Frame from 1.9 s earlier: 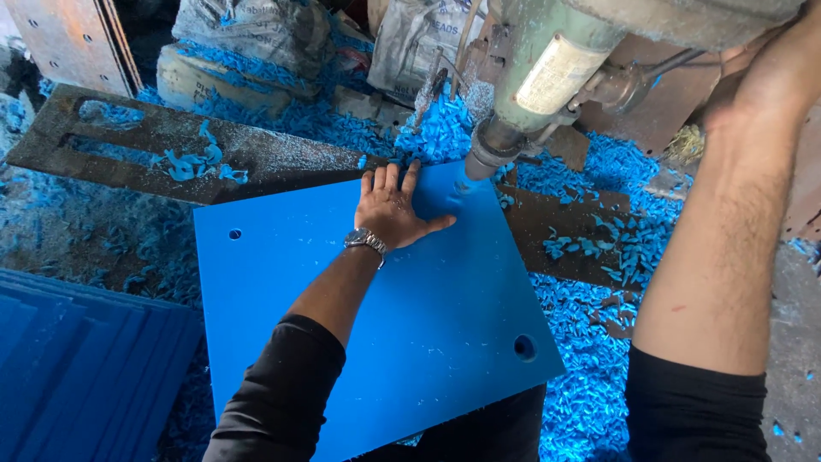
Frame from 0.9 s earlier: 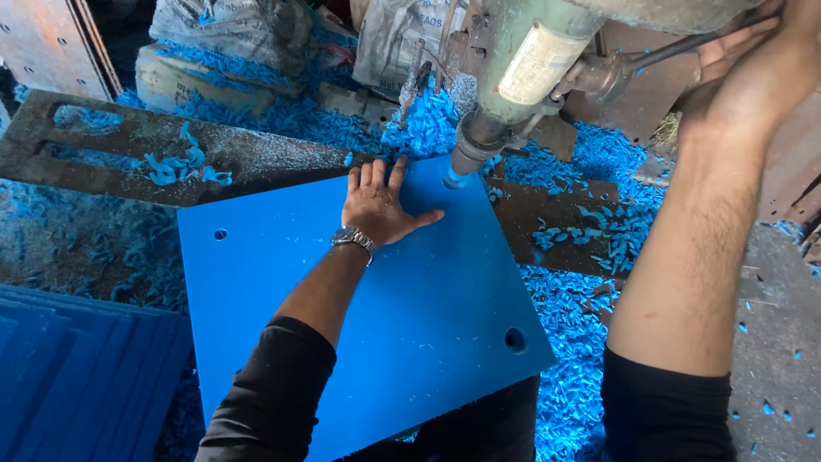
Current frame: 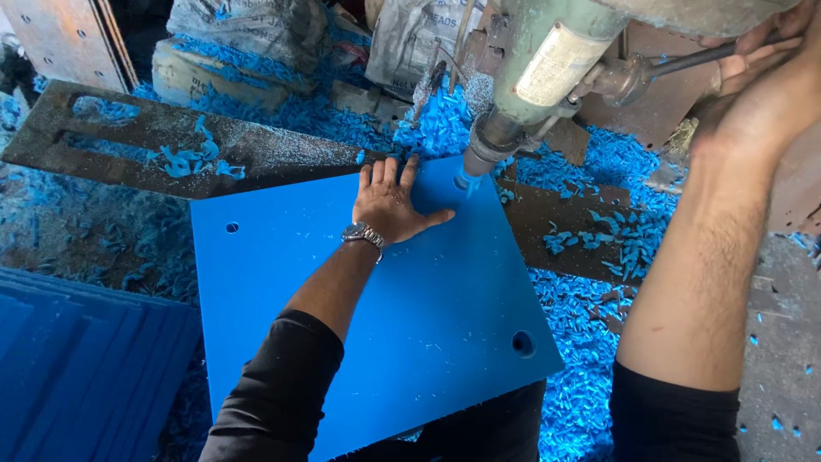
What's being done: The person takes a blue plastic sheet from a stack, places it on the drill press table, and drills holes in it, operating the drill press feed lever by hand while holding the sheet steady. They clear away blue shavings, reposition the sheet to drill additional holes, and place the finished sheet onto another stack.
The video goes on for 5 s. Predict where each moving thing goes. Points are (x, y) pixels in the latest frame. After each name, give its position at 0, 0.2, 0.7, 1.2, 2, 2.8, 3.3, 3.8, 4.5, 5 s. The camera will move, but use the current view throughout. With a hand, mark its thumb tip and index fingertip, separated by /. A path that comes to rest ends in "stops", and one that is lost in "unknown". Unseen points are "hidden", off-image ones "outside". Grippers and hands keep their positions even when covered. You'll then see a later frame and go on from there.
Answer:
metal drill press feed lever: (693, 59) (696, 62) (691, 64) (691, 69) (694, 74) (692, 80) (684, 86) (677, 93) (675, 99) (670, 102)
right hand: (820, 14)/(786, 35) outside/(793, 34) outside/(783, 52) (802, 56)/(757, 52) outside/(779, 67) outside/(766, 96) (817, 77)/(763, 107) (805, 94)/(753, 127) (800, 119)/(739, 141) (789, 123)/(732, 128)

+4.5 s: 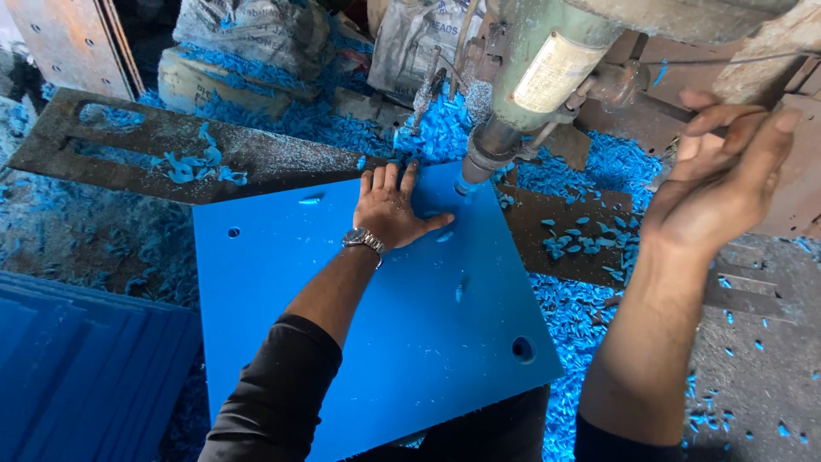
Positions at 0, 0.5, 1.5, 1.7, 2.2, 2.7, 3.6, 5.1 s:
blue plastic sheet: (375, 309) (373, 309) (374, 310) (372, 309) (372, 310) (372, 309) (373, 310) (367, 386)
metal drill press feed lever: (672, 112) (668, 115) (664, 117) (659, 121) (656, 129) (650, 127) (658, 108) (706, 50)
left hand: (449, 219)/(410, 162) (448, 221)/(410, 163) (448, 221)/(410, 162) (448, 220)/(409, 162) (448, 221)/(410, 163) (447, 218)/(409, 161) (447, 220)/(408, 162) (472, 304)/(447, 231)
right hand: (794, 133)/(736, 153) (784, 136)/(728, 140) (775, 139)/(722, 165) (764, 154)/(710, 172) (756, 164)/(704, 183) (746, 175)/(697, 192) (784, 125)/(737, 133) (498, 265)/(514, 263)

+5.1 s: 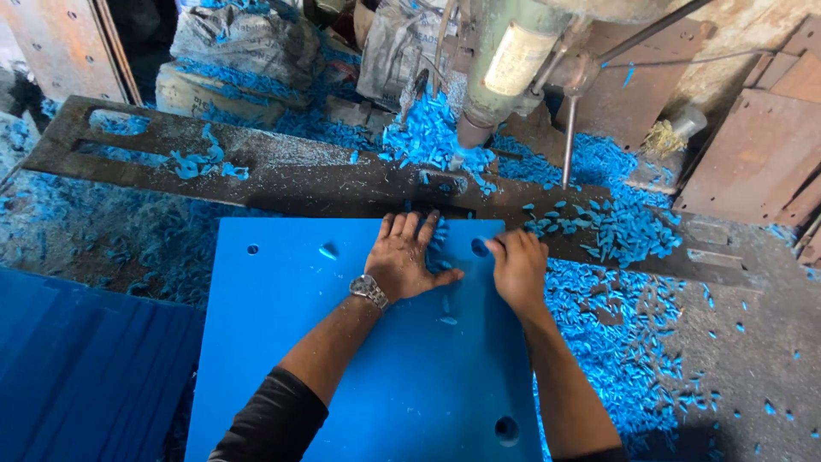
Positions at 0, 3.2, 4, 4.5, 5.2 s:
blue plastic sheet: (366, 359) (386, 341) (399, 301) (392, 294) (394, 295)
metal drill press feed lever: (648, 33) (648, 33) (648, 33) (648, 33) (635, 52)
left hand: (459, 278)/(434, 213) (268, 310)/(249, 275) (290, 268)/(272, 241) (303, 258)/(268, 223) (426, 196)/(402, 155)
right hand: (482, 244)/(497, 243) (497, 461)/(495, 460) (488, 430)/(506, 414) (505, 418)/(497, 418) (772, 39)/(756, 25)

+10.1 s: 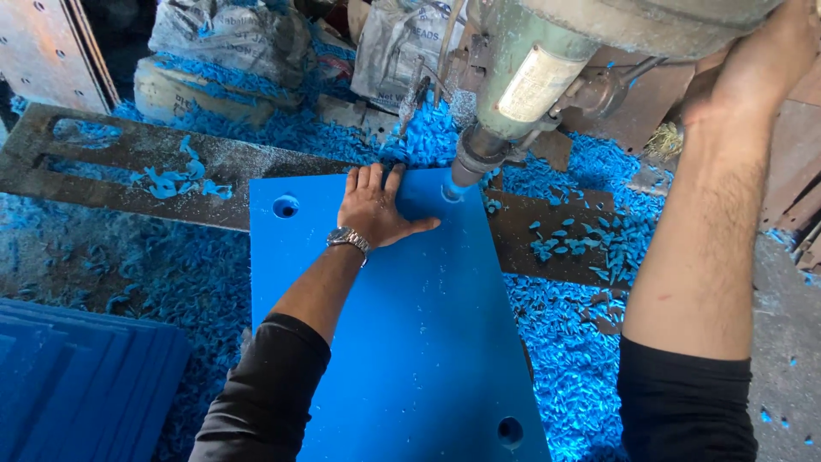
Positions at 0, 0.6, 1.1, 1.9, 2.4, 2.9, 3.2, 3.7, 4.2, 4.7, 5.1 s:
metal drill press feed lever: (649, 65) (649, 62) (656, 66) (665, 65) (667, 67) (666, 69) (669, 71) (668, 71) (664, 81) stops
right hand: outside outside/(755, 16) outside/(757, 18) (808, 0)/(762, 24) (809, 16)/(753, 30) (797, 24)/(750, 44) (798, 26)/(753, 45) (802, 35)/(753, 48) (797, 46)/(748, 67) (801, 55)/(746, 69) (798, 64)/(750, 73)

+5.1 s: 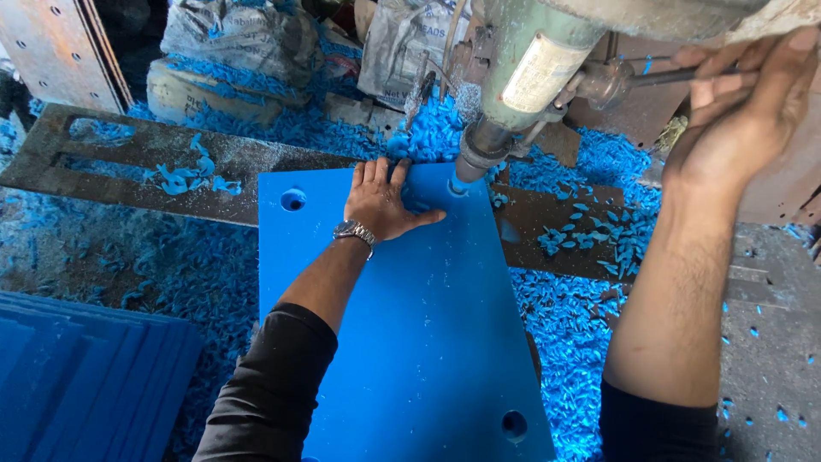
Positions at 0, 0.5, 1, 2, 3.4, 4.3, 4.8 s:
metal drill press feed lever: (675, 76) (672, 81) (664, 80) (668, 96) (656, 105) (654, 102) (648, 111)
right hand: (806, 51)/(758, 62) (802, 64)/(758, 57) (791, 71)/(764, 37) (785, 97)/(737, 99) (766, 121)/(716, 131) (757, 132)/(708, 140) (751, 139)/(702, 148)

